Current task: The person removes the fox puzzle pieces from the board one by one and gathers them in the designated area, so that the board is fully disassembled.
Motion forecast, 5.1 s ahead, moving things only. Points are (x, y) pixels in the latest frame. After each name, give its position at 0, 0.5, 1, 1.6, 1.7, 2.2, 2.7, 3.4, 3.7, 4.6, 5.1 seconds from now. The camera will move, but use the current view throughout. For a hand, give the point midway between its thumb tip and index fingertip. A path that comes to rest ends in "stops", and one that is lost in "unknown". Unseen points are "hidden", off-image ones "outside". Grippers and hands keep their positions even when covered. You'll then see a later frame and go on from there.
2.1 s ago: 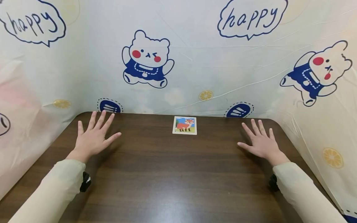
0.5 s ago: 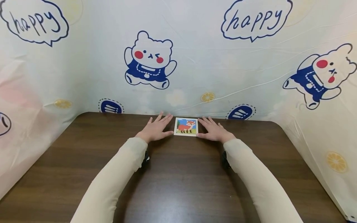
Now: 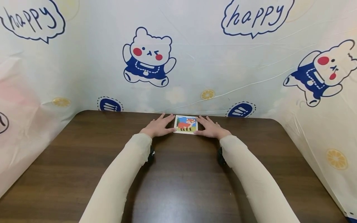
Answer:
fox puzzle board: (186, 126) (186, 127) (186, 131) (187, 136) (186, 137) (187, 143) (187, 151) (189, 162) (189, 165) stops
sky and treetop corner puzzle piece: (180, 121) (181, 122) (180, 125) (180, 130) (180, 131) (180, 137) (180, 144) (181, 153) (181, 157) stops
sky and fox ear puzzle piece: (186, 121) (186, 122) (186, 126) (187, 131) (186, 131) (187, 137) (187, 144) (189, 153) (189, 157) stops
fox face corner puzzle piece: (192, 122) (192, 123) (193, 126) (193, 131) (192, 132) (194, 137) (195, 145) (196, 154) (197, 158) hidden hidden
tree and fox back puzzle piece: (180, 125) (180, 126) (180, 130) (180, 136) (180, 137) (180, 143) (180, 151) (180, 161) (180, 164) stops

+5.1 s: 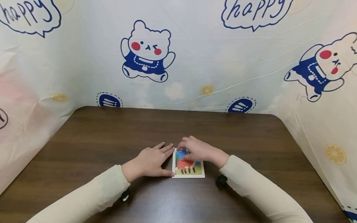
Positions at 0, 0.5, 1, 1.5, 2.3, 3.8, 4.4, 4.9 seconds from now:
sky and treetop corner puzzle piece: (180, 154) (180, 154) (180, 154) (180, 154) (180, 153) (209, 150) stops
right hand: (174, 157) (174, 156) (175, 155) (174, 153) (172, 150) (203, 147) (204, 146) (200, 145)

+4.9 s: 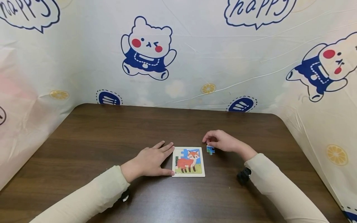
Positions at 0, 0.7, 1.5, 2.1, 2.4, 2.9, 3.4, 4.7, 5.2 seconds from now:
sky and fox ear puzzle piece: (188, 154) (188, 154) (186, 153) (186, 153) (187, 152) (188, 151) (191, 151) (208, 149) (217, 149)
right hand: (201, 144) (181, 150) (179, 154) (179, 153) (179, 151) (180, 150) (184, 150) (201, 146) (210, 147)

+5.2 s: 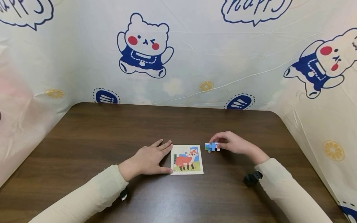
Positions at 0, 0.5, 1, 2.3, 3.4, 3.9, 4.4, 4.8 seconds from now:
right hand: (208, 145) (213, 145) (214, 144) (188, 148) (186, 154) (185, 149) stops

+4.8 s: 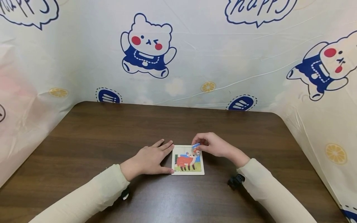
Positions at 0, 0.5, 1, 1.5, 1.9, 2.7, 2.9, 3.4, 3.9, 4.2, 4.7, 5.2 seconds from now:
fox face corner puzzle piece: (196, 148) (204, 144) (214, 144) (223, 143) (229, 145) (234, 148) stops
right hand: (189, 148) (197, 143) (207, 143) (216, 143) (223, 144) (228, 147) (229, 147) (230, 146) (218, 144) (204, 144) (184, 150) (176, 156)

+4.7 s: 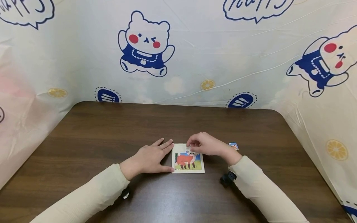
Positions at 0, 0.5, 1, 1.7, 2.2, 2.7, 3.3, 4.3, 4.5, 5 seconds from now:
tree and fox back puzzle piece: (180, 158) (180, 158) (180, 158) (180, 158) (180, 158) (181, 158) (188, 158) (204, 158) (207, 158) (212, 158)
right hand: (183, 149) (176, 154) (176, 156) (175, 156) (175, 155) (176, 155) (183, 155) (200, 155) (203, 155) (209, 155)

